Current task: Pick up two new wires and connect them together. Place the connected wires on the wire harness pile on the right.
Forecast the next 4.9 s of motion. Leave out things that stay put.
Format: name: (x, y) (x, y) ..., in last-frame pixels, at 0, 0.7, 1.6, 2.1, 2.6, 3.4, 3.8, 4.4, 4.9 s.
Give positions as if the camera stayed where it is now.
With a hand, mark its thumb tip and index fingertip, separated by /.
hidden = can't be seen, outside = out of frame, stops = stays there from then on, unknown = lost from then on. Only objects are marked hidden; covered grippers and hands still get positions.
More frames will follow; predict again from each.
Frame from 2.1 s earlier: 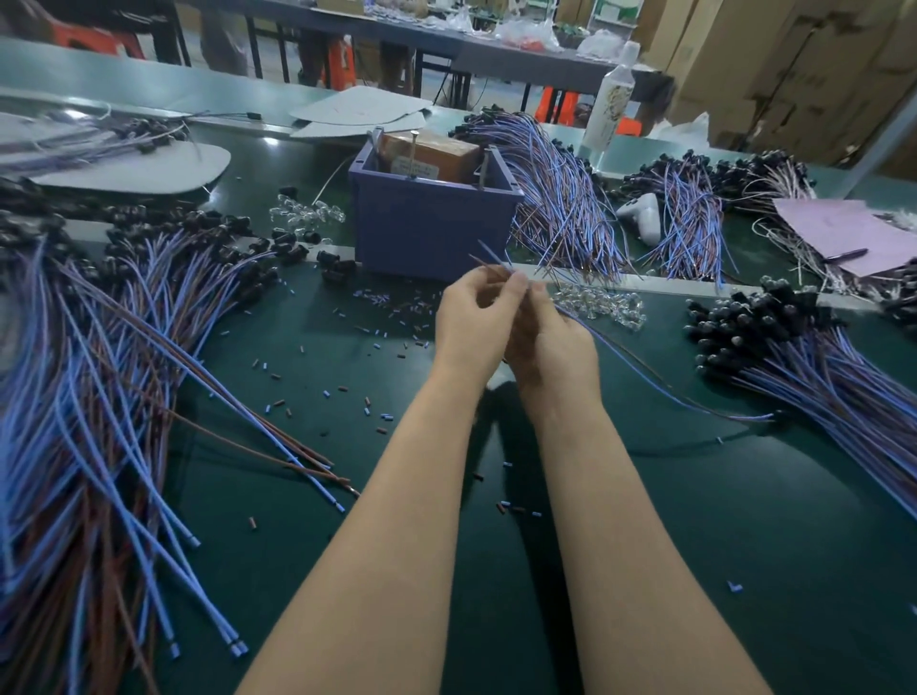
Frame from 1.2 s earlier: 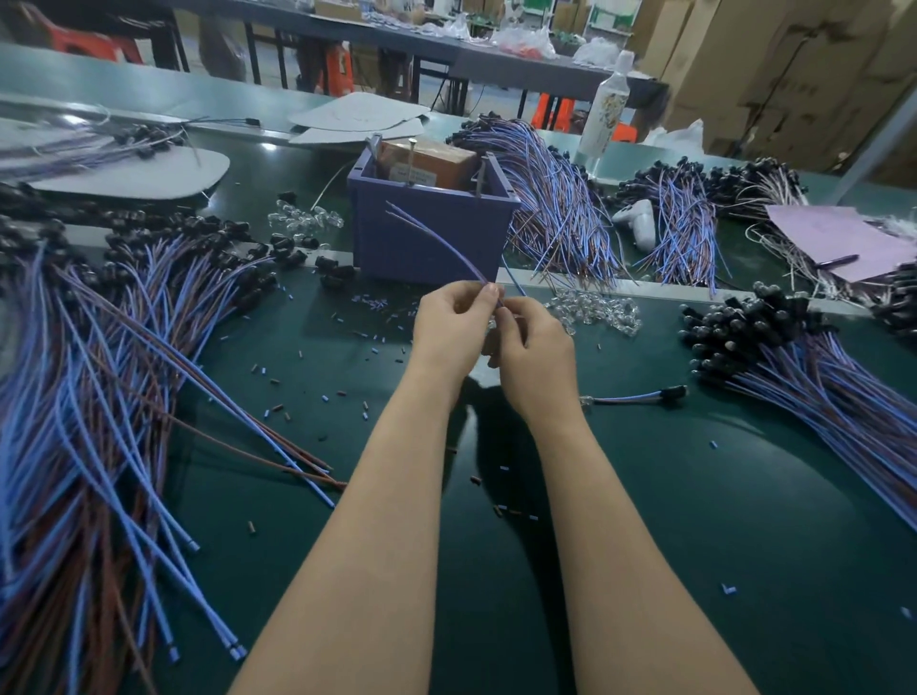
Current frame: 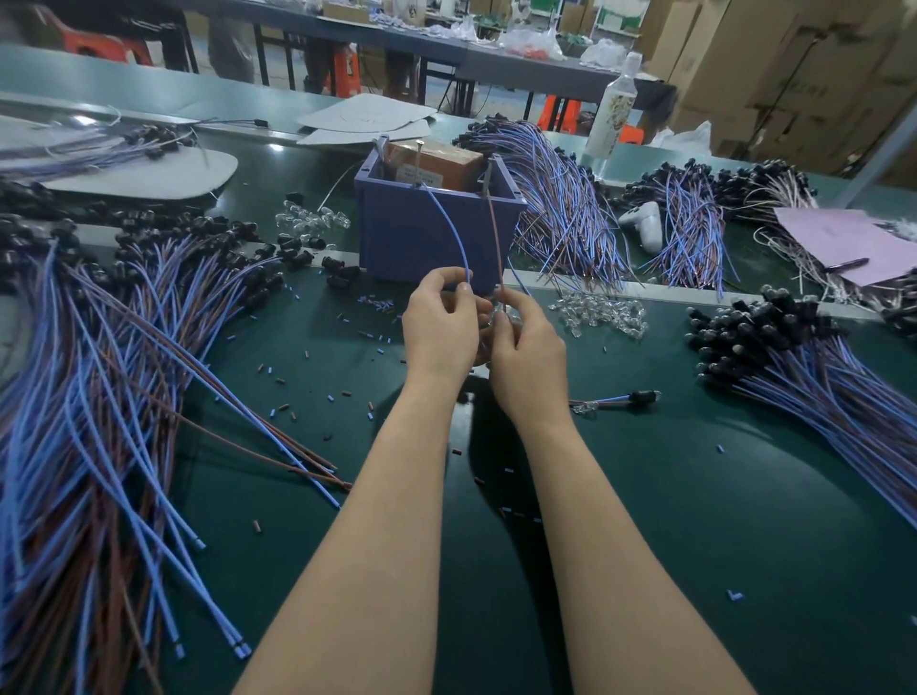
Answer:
blue and brown wire pair with black lamp socket: (486, 337) (483, 337) (484, 337) (660, 233) (880, 340) (819, 411) hidden hidden hidden
left hand: (459, 284)/(469, 274) (458, 284)/(466, 276) (464, 285)/(475, 283) (682, 152)/(686, 161) (882, 259)/(842, 323) (788, 387)/(816, 398) (604, 263)/(617, 259) (251, 204)/(251, 184) (262, 216)/(273, 209)
right hand: (504, 313)/(493, 290) (497, 313)/(486, 290) (493, 314)/(484, 289) (604, 283)/(610, 309) (907, 350)/outside (850, 410)/(846, 396) (649, 286)/(649, 271) unknown

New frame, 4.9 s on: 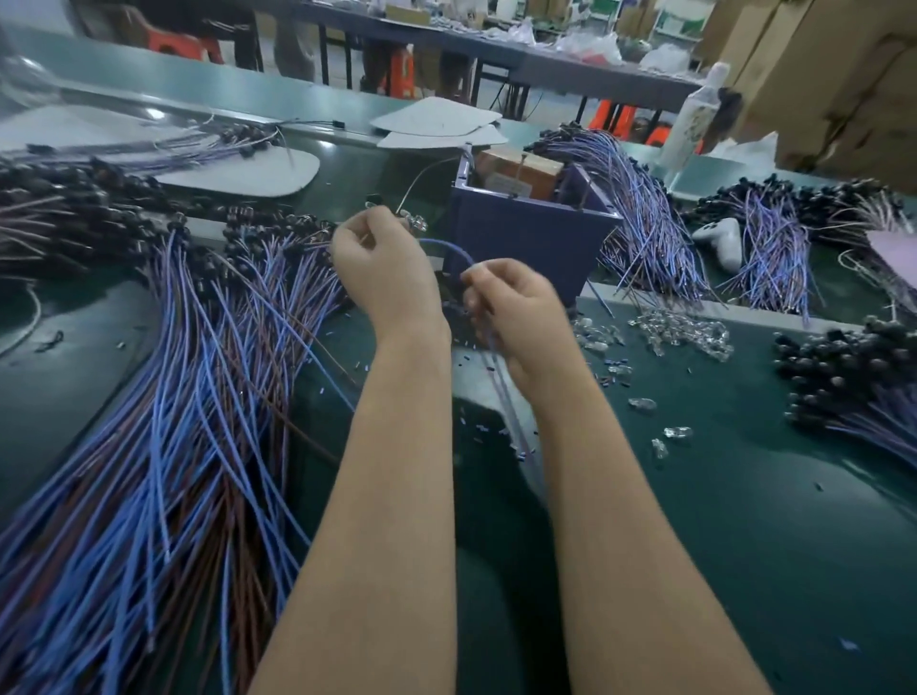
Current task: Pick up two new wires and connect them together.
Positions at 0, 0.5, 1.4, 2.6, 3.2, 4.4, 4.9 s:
blue and brown wire pair with black lamp socket: (473, 272) (556, 321) (702, 337) (695, 319) (692, 327) (599, 299) (566, 315)
left hand: (380, 221)/(392, 214) (505, 242)/(536, 237) (565, 306)/(581, 320) (576, 317)/(583, 321) (567, 321)/(574, 334) (505, 261)/(524, 260) (492, 267)/(513, 278)
right hand: (471, 275)/(458, 284) (557, 332)/(543, 338) (712, 326)/(703, 322) (652, 308)/(651, 312) (640, 312)/(641, 317) (630, 281)/(607, 294) (567, 315)/(556, 348)

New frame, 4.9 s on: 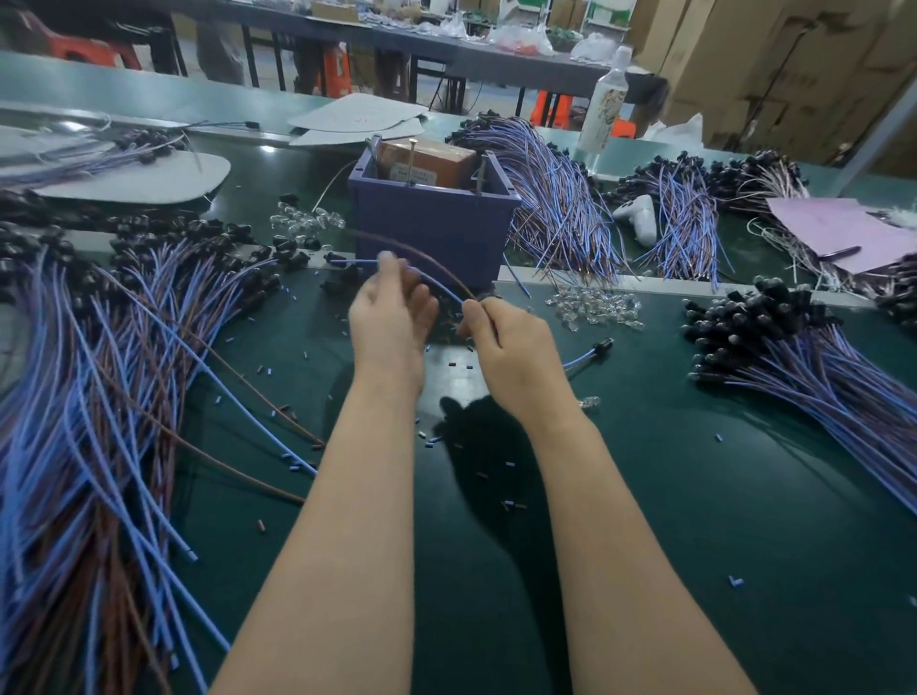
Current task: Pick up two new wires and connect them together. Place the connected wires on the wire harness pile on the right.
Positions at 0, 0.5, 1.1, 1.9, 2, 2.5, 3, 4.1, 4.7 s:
blue and brown wire pair with black lamp socket: (470, 301) (480, 332) (477, 343) (468, 336) (468, 336) (467, 339) (590, 232) (831, 411) hidden
left hand: (393, 258)/(414, 268) (439, 265)/(459, 262) (447, 288)/(466, 291) (444, 285)/(463, 291) (444, 284)/(463, 290) (445, 285)/(464, 291) (582, 164)/(585, 190) (800, 379)/(820, 402) (390, 226)/(399, 209)
right hand: (468, 300)/(466, 334) (515, 288)/(498, 281) (501, 312)/(483, 309) (479, 323)/(457, 327) (478, 323)/(458, 327) (478, 325)/(458, 332) (566, 241)/(554, 257) (894, 428)/(873, 413) (467, 288)/(452, 277)

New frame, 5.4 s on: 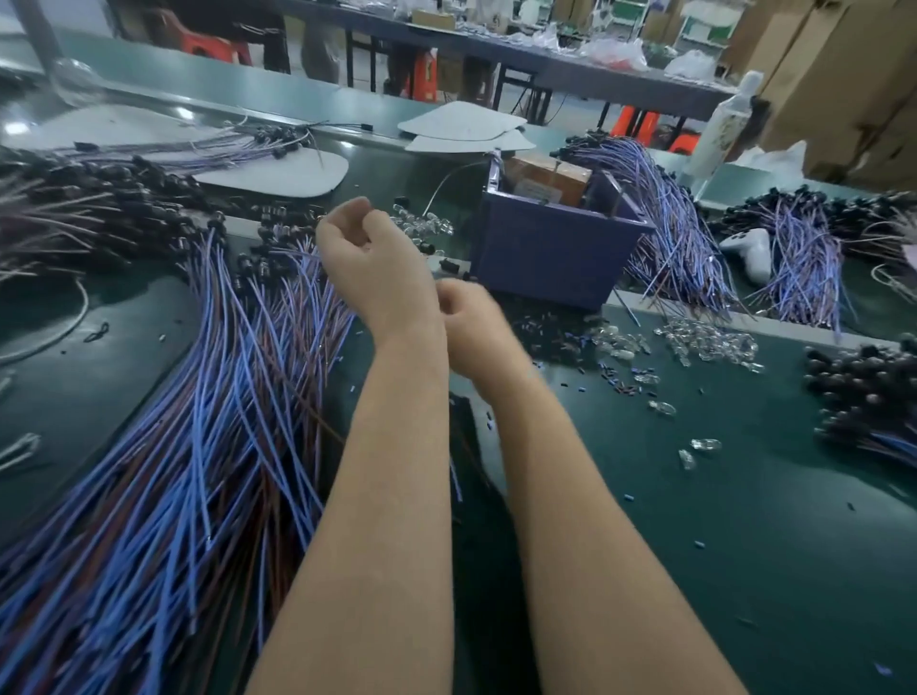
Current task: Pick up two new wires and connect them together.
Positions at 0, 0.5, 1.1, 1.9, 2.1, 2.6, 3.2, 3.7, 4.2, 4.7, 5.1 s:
blue and brown wire pair with black lamp socket: (437, 298) (773, 322) (776, 351) (784, 371) (787, 374) (805, 384) (794, 368) (737, 381) (636, 350) (620, 362) (602, 373)
left hand: (372, 227)/(371, 204) (655, 320)/(661, 362) (597, 328)/(601, 345) (623, 336)/(619, 357) (625, 341)/(619, 362) (571, 319)/(579, 344) (626, 331)/(632, 341) (663, 328)/(673, 332) (569, 296)/(587, 305) (599, 313)/(612, 319) (553, 302)/(566, 284)
right hand: (409, 309)/(407, 318) (805, 306)/(797, 308) (712, 323)/(688, 334) (729, 336)/(705, 343) (730, 338)/(704, 345) (768, 348)/(741, 356) (732, 332)/(711, 341) (684, 324)/(667, 327) (641, 310)/(625, 313) (640, 325)/(624, 328) (641, 330)/(649, 304)

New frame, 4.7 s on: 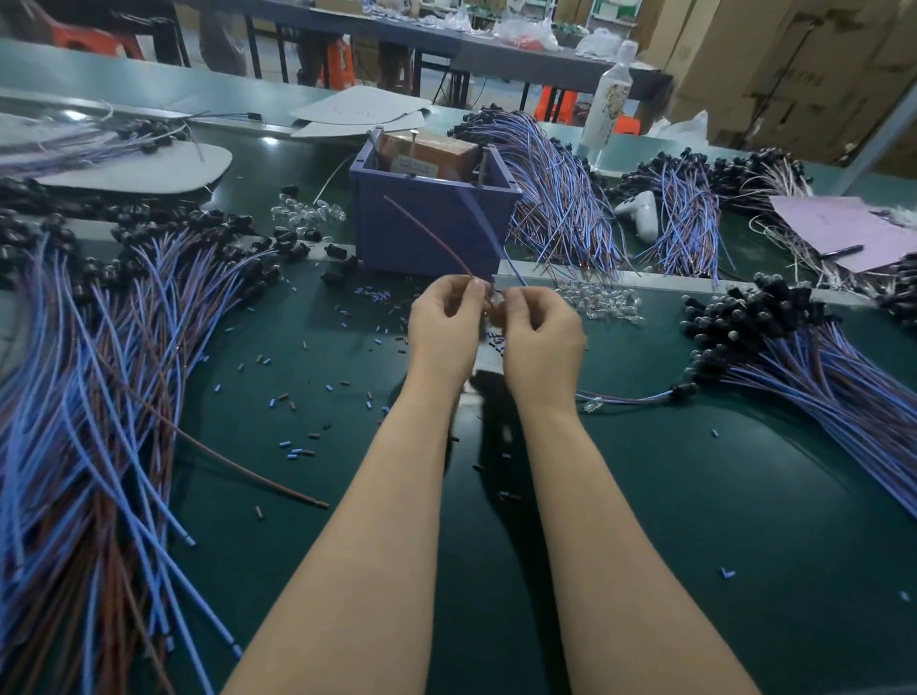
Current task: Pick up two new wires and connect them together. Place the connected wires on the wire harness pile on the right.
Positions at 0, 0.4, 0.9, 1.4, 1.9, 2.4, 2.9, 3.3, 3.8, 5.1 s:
blue and brown wire pair with black lamp socket: (499, 330) (487, 343) (471, 338) (468, 337) (466, 336) (559, 260) (893, 313) (882, 412) hidden hidden
left hand: (474, 283)/(485, 288) (431, 278)/(442, 258) (438, 275)/(431, 236) (440, 276)/(435, 238) (443, 274)/(443, 247) (586, 159)/(592, 162) (797, 278)/(845, 297) (812, 380)/(829, 384) (749, 308)/(777, 322) (163, 230)/(159, 208)
right hand: (512, 290)/(497, 295) (515, 296)/(524, 270) (486, 298)/(491, 270) (483, 296)/(483, 265) (482, 295)/(482, 270) (537, 260)/(527, 267) outside outside/(893, 428) (815, 358)/(816, 354) (232, 297)/(226, 306)

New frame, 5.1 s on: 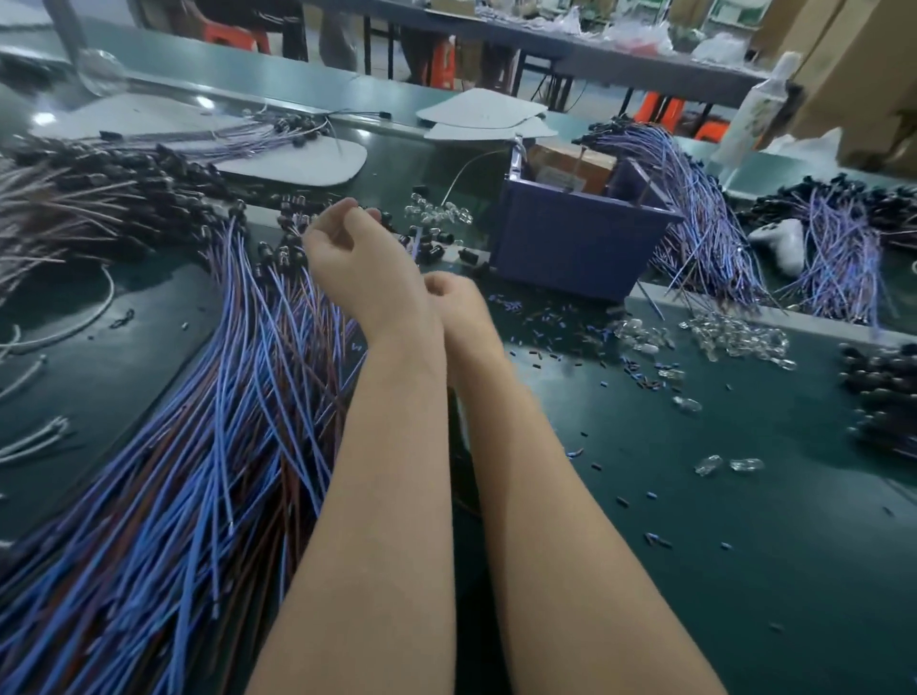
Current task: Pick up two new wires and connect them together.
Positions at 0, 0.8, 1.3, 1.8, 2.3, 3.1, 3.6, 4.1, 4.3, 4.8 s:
blue and brown wire pair with black lamp socket: (426, 279) (742, 316) (811, 354) (807, 351) (676, 329) (654, 332) (641, 369) (632, 372) (628, 372) (625, 367)
left hand: (355, 226)/(356, 206) (701, 325)/(706, 337) (608, 319)/(614, 332) (604, 318)/(601, 297) (629, 294)/(645, 308) (634, 308)/(644, 312) (602, 298)/(602, 284) (616, 296)/(611, 269) (608, 300)/(598, 272) (602, 300)/(594, 270)
right hand: (393, 293)/(389, 301) (759, 308)/(744, 326) (795, 340)/(785, 348) (795, 345)/(789, 347) (701, 306)/(683, 345) (663, 325)/(651, 329) (670, 330)/(686, 289) (653, 339)/(650, 301) (651, 344)/(646, 304) (652, 344)/(643, 305)

